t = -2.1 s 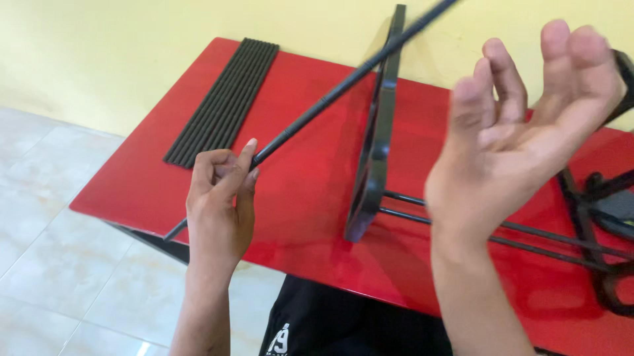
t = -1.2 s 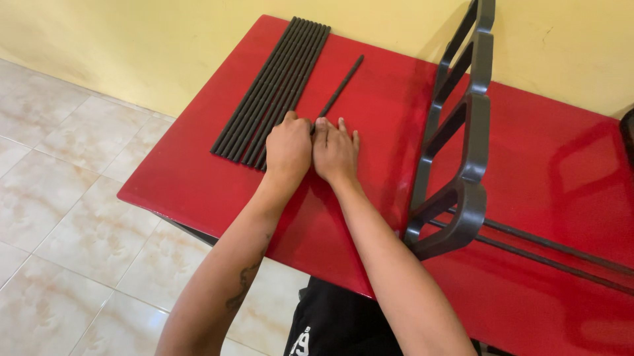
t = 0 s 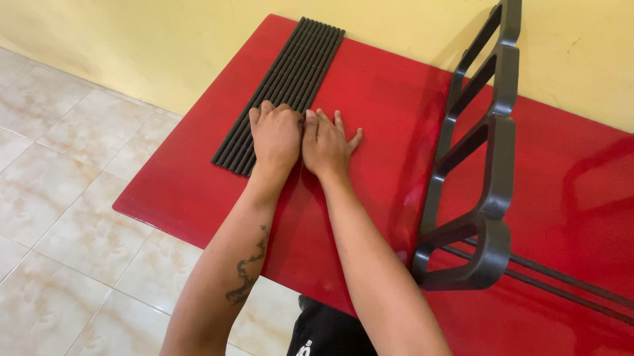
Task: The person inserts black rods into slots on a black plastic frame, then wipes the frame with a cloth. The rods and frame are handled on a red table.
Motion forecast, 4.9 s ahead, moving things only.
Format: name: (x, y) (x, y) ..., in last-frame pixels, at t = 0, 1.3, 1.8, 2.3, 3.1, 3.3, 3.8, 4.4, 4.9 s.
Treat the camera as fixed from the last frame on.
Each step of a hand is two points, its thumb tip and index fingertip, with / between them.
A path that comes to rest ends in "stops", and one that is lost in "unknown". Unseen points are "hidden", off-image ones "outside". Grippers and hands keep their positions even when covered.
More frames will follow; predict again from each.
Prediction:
black rod: (560, 277) (612, 268) (607, 272) (612, 269) outside outside (582, 273) (591, 265) (590, 269)
black plastic side frame: (477, 143) (468, 135) (450, 135) (449, 132) (426, 134) stops
left hand: (297, 119)/(297, 123) (438, 243)/(449, 179) (429, 241)/(443, 189) (427, 243)/(436, 176) (509, 298)/(469, 297) outside outside outside outside
right hand: (312, 113)/(313, 112) (453, 217)/(457, 206) (440, 217)/(461, 219) (441, 220)/(477, 215) (513, 266)/(561, 236) outside outside outside outside

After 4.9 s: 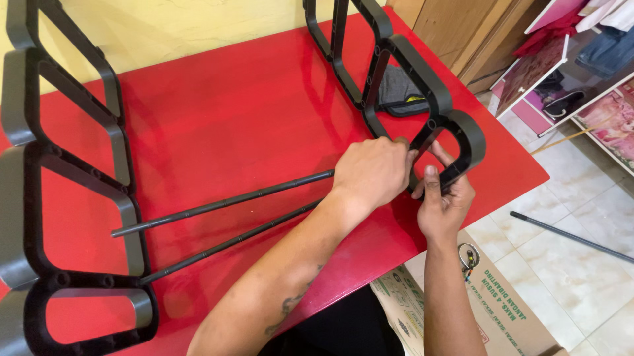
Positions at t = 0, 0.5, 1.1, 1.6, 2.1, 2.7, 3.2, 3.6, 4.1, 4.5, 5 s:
black rod: (277, 188) (272, 195) (275, 189) (267, 183) (265, 189) (308, 190) (335, 206) outside outside outside outside
left hand: (413, 153)/(394, 162) (398, 163)/(399, 151) (417, 158)/(410, 163) (399, 163)/(401, 153) (413, 159)/(404, 161) (410, 200)/(436, 151) (254, 261)/(257, 237) outside outside outside outside
right hand: (428, 166)/(432, 147) (419, 161)/(424, 146) (416, 161)/(427, 151) (421, 164)/(431, 150) (418, 160)/(430, 151) (464, 196)/(457, 185) (570, 126)/(531, 136) (20, 353)/(18, 329) outside outside outside

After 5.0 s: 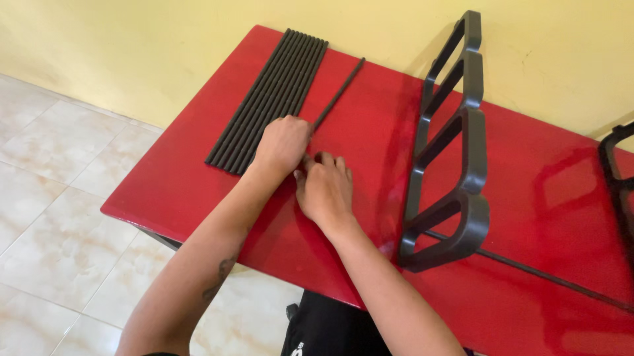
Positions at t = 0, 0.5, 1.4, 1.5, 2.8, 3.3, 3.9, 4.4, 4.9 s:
black rod: (315, 127) (316, 123) (315, 114) (315, 115) (310, 112) stops
black plastic side frame: (451, 143) (451, 143) (451, 143) (451, 143) (437, 150) (434, 149) (437, 153) (436, 155) (437, 150)
left hand: (304, 137)/(302, 139) (298, 123)/(297, 120) (292, 132)/(266, 108) (289, 132)/(266, 107) (411, 255)/(406, 198) (402, 254)/(407, 190) (400, 253)/(407, 188) (402, 255)/(408, 187) (445, 250)/(428, 197)
right hand: (300, 174)/(305, 158) (298, 159)/(310, 136) (297, 158)/(309, 136) (299, 158)/(309, 136) (428, 235)/(423, 222) (417, 231)/(418, 224) (416, 234)/(423, 226) (424, 233)/(425, 228) (425, 246)/(426, 239)

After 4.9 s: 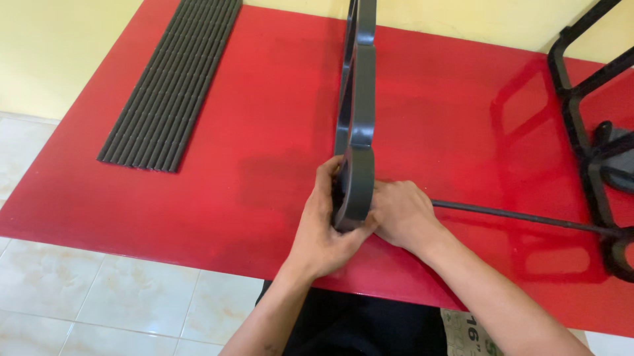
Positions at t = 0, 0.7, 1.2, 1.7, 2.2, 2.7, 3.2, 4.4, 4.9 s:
black rod: (480, 210) (480, 202) (481, 204) (476, 211) (478, 215) (467, 222) (464, 234) (425, 207) (422, 197)
black plastic side frame: (359, 104) (342, 102) (351, 102) (317, 109) (345, 124) (414, 157) (419, 149) stops
black plastic side frame: (596, 143) (596, 143) (596, 143) (596, 143) (596, 143) (596, 143) (596, 143) outside outside
left hand: (375, 218)/(351, 161) (345, 214)/(338, 161) (323, 231)/(353, 166) (294, 223)/(330, 177) (354, 255)/(367, 199) (424, 309)/(406, 241) (457, 289)/(446, 250) (613, 266)/(607, 254) (605, 279)/(611, 263)
right hand: (369, 212)/(369, 203) (363, 187)/(356, 161) (415, 211)/(423, 176) (454, 219)/(465, 214) (446, 220)/(451, 203) (447, 235)/(441, 214) (458, 250)/(447, 224) (633, 289)/outside outside

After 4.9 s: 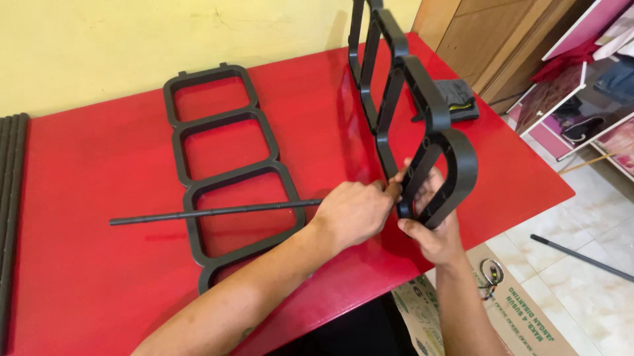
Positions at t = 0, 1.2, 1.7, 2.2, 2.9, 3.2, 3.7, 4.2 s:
black rod: (258, 208) (107, 311) (103, 320) (97, 312) (86, 258) (34, 258) (29, 213) (3, 216)
black plastic side frame: (230, 172) (230, 172) (230, 172) (214, 177) (181, 179) stops
black plastic side frame: (401, 99) (353, 139) (329, 144) (310, 147) (298, 143) stops
left hand: (384, 205)/(386, 189) (306, 294)/(289, 221) (298, 291)/(279, 225) (289, 299)/(269, 227) (158, 243)/(110, 214) (102, 210)/(69, 181) (47, 325)/(18, 294) (31, 289)/(3, 269)
right hand: (400, 223)/(412, 162) (388, 268)/(389, 193) (363, 251)/(349, 198) (353, 255)/(323, 198) (154, 245)/(135, 227) (86, 240)/(82, 228) (47, 193)/(59, 183) (29, 226)/(20, 197)

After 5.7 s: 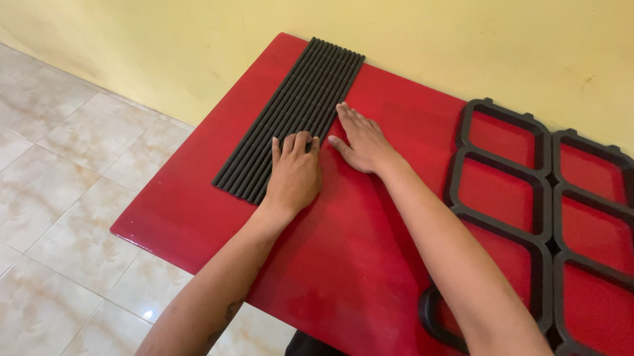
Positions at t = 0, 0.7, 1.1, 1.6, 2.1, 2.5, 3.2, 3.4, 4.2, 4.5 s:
black plastic side frame: (498, 222) (498, 222) (499, 232) (499, 226) (477, 222) (476, 212) (477, 231) (486, 240) (498, 242) (494, 243)
black plastic side frame: (599, 257) (599, 257) (599, 257) (599, 257) outside outside outside stops
gray cloth with yellow patch: outside outside outside outside outside outside (625, 185) (595, 182) (603, 184) (605, 187)
left hand: (313, 161)/(313, 136) (497, 221)/(506, 189) (535, 244)/(553, 211) (536, 246)/(548, 209) (490, 237)/(529, 232) (464, 238)/(498, 238) (470, 247)/(487, 183) (475, 254)/(497, 191) (496, 225)/(498, 183) (489, 228)/(482, 194)
right hand: (330, 136)/(341, 102) (581, 232)/(605, 196) outside outside (623, 294)/outside outside (554, 200)/(555, 182) (531, 213)/(527, 193) (534, 220)/(526, 196) (533, 216)/(526, 203)

